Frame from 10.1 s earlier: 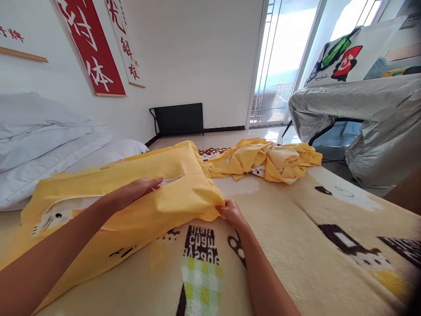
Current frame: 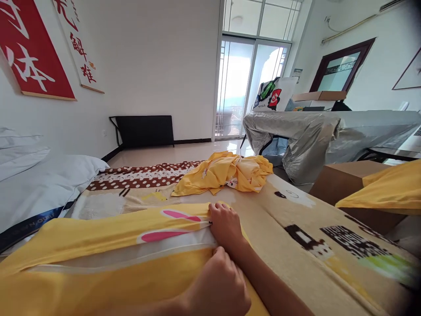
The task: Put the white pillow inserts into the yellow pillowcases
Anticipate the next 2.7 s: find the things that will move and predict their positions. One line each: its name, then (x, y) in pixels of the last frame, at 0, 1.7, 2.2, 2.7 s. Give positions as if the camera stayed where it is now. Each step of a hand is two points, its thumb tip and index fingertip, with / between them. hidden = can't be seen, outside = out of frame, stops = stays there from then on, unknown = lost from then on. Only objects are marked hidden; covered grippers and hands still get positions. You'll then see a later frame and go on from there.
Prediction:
yellow pillowcase with bunny print: (132, 262) (135, 266) (141, 242) (134, 243)
white pillow insert: (132, 254) (156, 240) (132, 249) (122, 253)
right hand: (216, 215)/(210, 214) (212, 200)/(206, 199) (218, 197)/(209, 190) (218, 201)/(210, 197)

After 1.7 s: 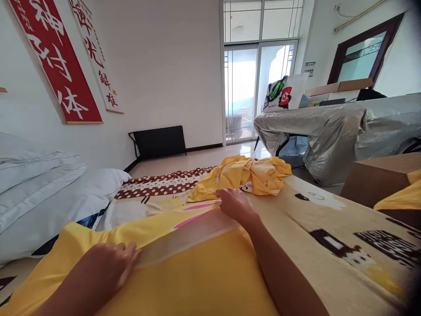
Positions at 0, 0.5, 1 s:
yellow pillowcase with bunny print: (161, 263) (165, 242) (159, 244)
white pillow insert: (178, 241) (158, 248) (150, 251)
right hand: (227, 204)/(220, 203) (232, 201)/(223, 195) (232, 205)/(224, 201)

